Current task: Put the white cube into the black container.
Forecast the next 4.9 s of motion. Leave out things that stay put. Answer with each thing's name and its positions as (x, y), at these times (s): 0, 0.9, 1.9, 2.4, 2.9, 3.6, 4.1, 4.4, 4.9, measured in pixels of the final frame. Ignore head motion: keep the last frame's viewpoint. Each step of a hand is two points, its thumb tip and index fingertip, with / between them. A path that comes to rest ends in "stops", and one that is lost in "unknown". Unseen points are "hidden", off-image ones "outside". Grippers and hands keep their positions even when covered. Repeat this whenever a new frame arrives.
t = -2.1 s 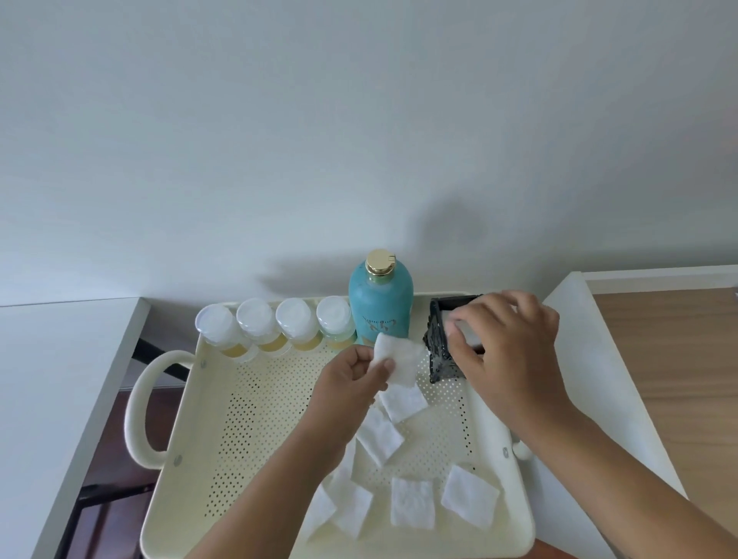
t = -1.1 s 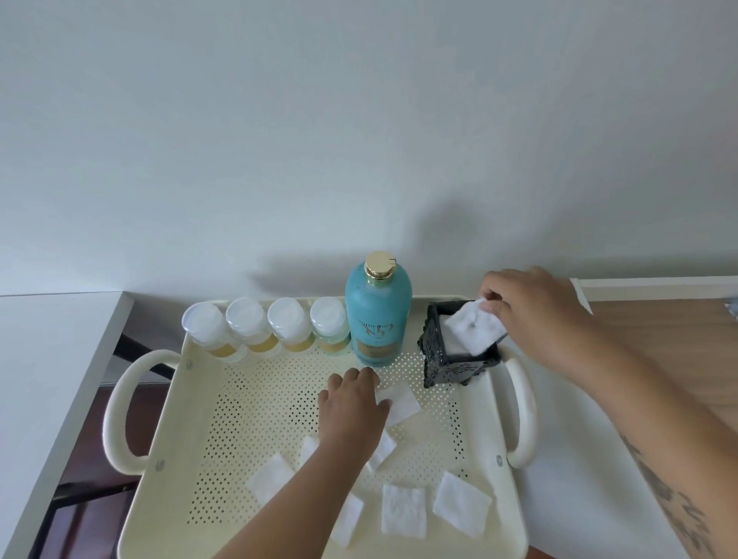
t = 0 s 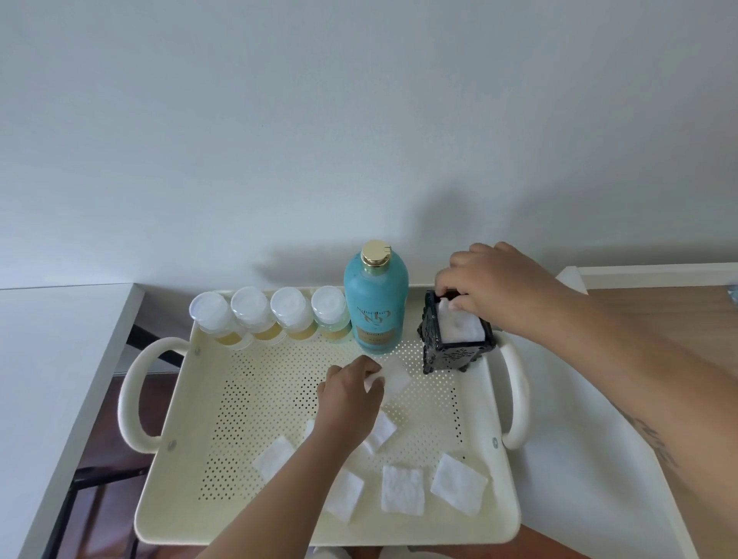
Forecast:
white cotton pad: (391, 378) (408, 349) (459, 317) (453, 322) (447, 316) hidden hidden hidden hidden
white cotton pad: (378, 431) (378, 431) (378, 431) (385, 398) (402, 364) (427, 322) (454, 314) (457, 316) (452, 314)
white cotton pad: (309, 430) (309, 430) (309, 430) (309, 430) (309, 430) (309, 430) (309, 430) (323, 460) (333, 422)
left hand: (380, 373)/(378, 364) (401, 359)/(394, 361) (360, 398)/(359, 392) (369, 380)/(368, 377) (389, 345)/(388, 341) (358, 365)/(351, 357) (344, 421)/(335, 407) (345, 424)/(338, 417) (340, 387)/(336, 388)
right hand: (446, 299)/(438, 294) (419, 352)/(431, 341) (480, 303)/(487, 299) (443, 331)/(441, 342) (419, 346)/(428, 332) (448, 318)/(450, 318) (472, 312)/(473, 315) (474, 320)/(484, 310) (443, 319)/(447, 342)

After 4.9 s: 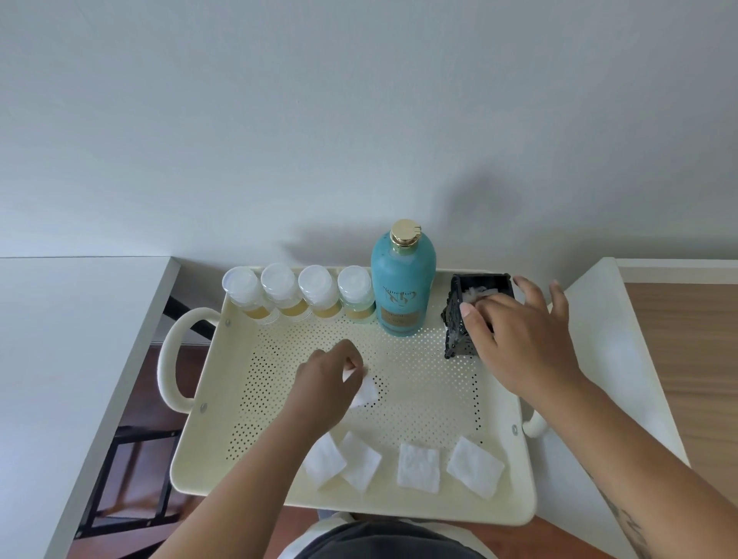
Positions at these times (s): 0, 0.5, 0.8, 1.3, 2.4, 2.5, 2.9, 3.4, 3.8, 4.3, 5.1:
white cotton pad: (362, 388) (390, 340) (401, 339) (452, 316) (478, 306) (479, 308) (480, 310) (488, 317) hidden hidden hidden
white cotton pad: (297, 429) (297, 429) (297, 429) (297, 429) (301, 420) (297, 407) (310, 368) (380, 366) (491, 303) (480, 301) (480, 300)
white cotton pad: (324, 460) (324, 460) (324, 460) (324, 460) (324, 460) (324, 460) (324, 460) (324, 460) (324, 460) (325, 439) (346, 387)
white cotton pad: (359, 461) (359, 461) (359, 461) (359, 461) (359, 461) (359, 461) (359, 461) (359, 461) (359, 461) (359, 461) (343, 401)
left hand: (363, 365)/(360, 366) (377, 311)/(377, 314) (388, 314)/(384, 317) (319, 392)/(316, 386) (283, 399)/(284, 398) (282, 388)/(283, 380) (293, 358)/(294, 357) (361, 362)/(360, 361) (330, 406)/(322, 390) (321, 413)/(321, 397) (336, 358)/(336, 364)
right hand: (471, 303)/(472, 327) (460, 318)/(465, 307) (414, 335)/(419, 330) (477, 293)/(471, 294) (468, 323)/(478, 322) (459, 327)/(478, 327) (460, 328)/(476, 322) (401, 352)/(401, 353) (496, 273)/(493, 280) (497, 297)/(491, 297) (458, 320)/(466, 321)

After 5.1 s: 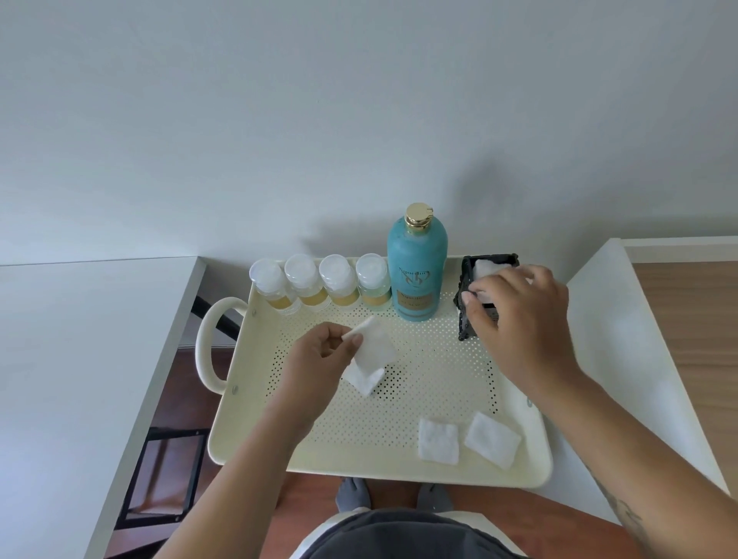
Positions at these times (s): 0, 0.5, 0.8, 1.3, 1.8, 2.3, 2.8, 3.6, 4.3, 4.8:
white cotton pad: (371, 343) (452, 301) (494, 275) (492, 277) (492, 273) (499, 276) hidden hidden hidden hidden
white cotton pad: (364, 376) (368, 375) (368, 375) (367, 367) (413, 330) (459, 313) (495, 276) (491, 284) (492, 273) (492, 273)
white cotton pad: (438, 441) (438, 441) (438, 441) (438, 441) (438, 441) (438, 441) (438, 441) (438, 418) (474, 318) (508, 279)
left hand: (357, 335)/(357, 341) (390, 331)/(384, 325) (355, 368)/(341, 356) (354, 366)/(351, 369) (400, 330)/(400, 334) (434, 320)/(431, 302) (429, 397)/(422, 389) (426, 402)/(421, 401) (459, 304)/(458, 305) (454, 345)/(450, 342)
right hand: (470, 294)/(477, 296) (460, 295)/(462, 305) (504, 266)/(508, 273) (480, 293)/(491, 298) (482, 293)/(484, 296) (470, 306)/(475, 313) (522, 266)/(531, 269) (475, 299)/(485, 305) (477, 303)/(481, 298) (519, 249)/(504, 258)

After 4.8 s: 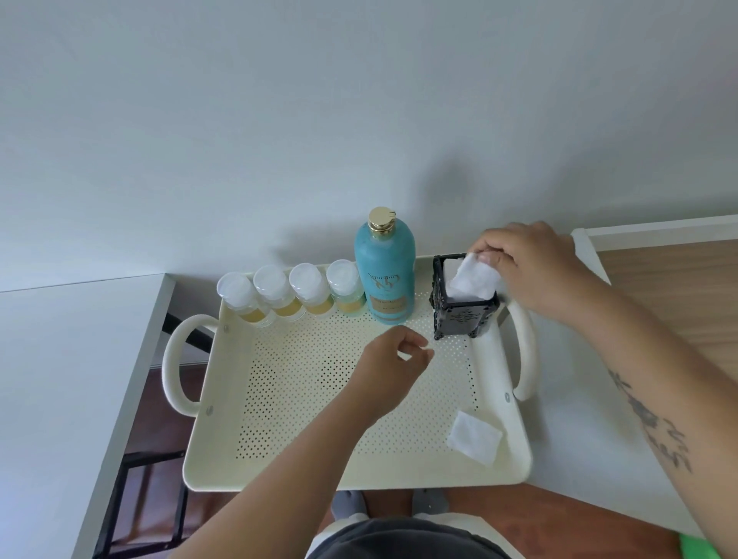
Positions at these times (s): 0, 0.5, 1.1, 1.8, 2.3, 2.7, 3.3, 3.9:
white cotton pad: (475, 278) (462, 278) (460, 282) (461, 283) hidden hidden hidden hidden
white cotton pad: (474, 438) (474, 438) (455, 421) (445, 339) (464, 290) (466, 277) (459, 280) (454, 279)
left hand: (428, 347)/(424, 344) (461, 414)/(454, 393) (442, 406)/(440, 402) (426, 345)/(421, 345) (446, 311)/(439, 307) (391, 356)/(389, 354) (343, 384)/(321, 350) (349, 384)/(320, 346)
right hand: (483, 247)/(470, 256) (474, 266)/(469, 265) (466, 293)/(463, 291) (466, 303)/(464, 296) (470, 289)/(470, 269) (469, 261)/(467, 242) (450, 314)/(456, 297) (447, 306)/(453, 295)

